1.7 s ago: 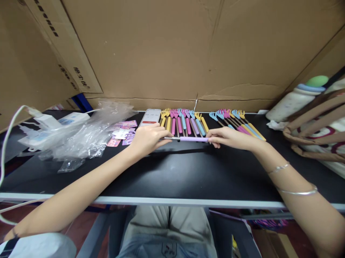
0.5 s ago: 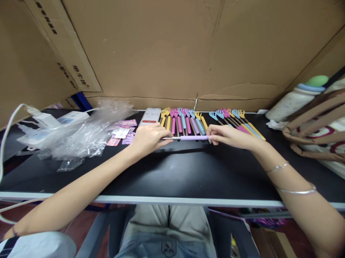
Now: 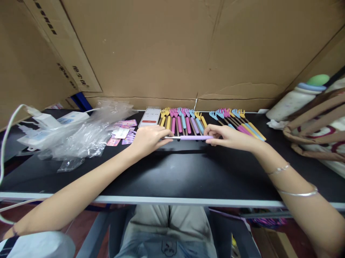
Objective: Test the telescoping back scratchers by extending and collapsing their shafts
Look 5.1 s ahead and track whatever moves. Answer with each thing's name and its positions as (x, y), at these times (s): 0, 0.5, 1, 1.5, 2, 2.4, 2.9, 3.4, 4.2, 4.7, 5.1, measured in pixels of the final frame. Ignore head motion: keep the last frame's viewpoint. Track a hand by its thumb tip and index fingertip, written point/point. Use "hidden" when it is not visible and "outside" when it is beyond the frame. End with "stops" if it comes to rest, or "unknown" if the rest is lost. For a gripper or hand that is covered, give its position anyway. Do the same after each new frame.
right hand: (206, 141)/(208, 139) (205, 139)/(209, 145) (203, 137)/(204, 138) (202, 138)/(203, 140) (201, 140)/(202, 139) (202, 147)/(203, 152) (201, 140)/(200, 139) (199, 141)/(198, 139) (199, 142)/(198, 138) (199, 141)/(201, 145) (199, 140)/(200, 138)

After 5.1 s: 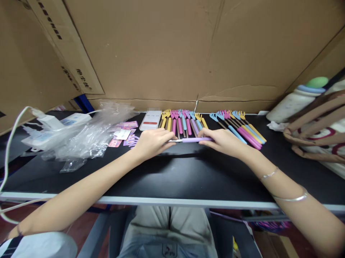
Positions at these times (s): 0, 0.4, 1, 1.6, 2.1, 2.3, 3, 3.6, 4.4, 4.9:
right hand: (200, 142)/(200, 140) (199, 142)/(202, 146) (198, 144)/(200, 144) (198, 144)/(199, 144) (198, 143)/(204, 149) (198, 144)/(199, 143) (199, 143)/(200, 147) (199, 141)/(200, 144) (200, 140)/(200, 142) (198, 143)/(201, 140)

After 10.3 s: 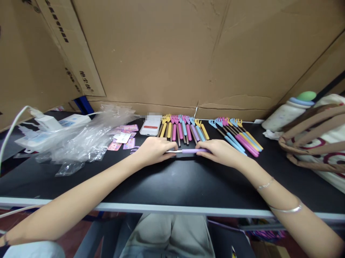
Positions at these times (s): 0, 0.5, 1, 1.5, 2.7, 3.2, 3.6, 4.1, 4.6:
purple telescoping back scratcher: (178, 151) (178, 150) (178, 146) (178, 143) (177, 140) (180, 147) (176, 145) (177, 144) (176, 140)
left hand: (174, 153)/(172, 150) (175, 151)/(173, 149) (175, 147)/(174, 144) (165, 146)/(166, 143) (166, 140)/(164, 139) (170, 145)/(169, 143) (165, 145)/(163, 144) (166, 142)/(167, 140) (165, 140)/(163, 139)
right hand: (197, 152)/(198, 153) (197, 152)/(197, 150) (197, 147)/(197, 151) (205, 143)/(205, 144) (204, 144)/(205, 143) (205, 154)/(205, 162) (204, 148)/(204, 150) (207, 148)/(207, 157) (207, 143)/(208, 143)

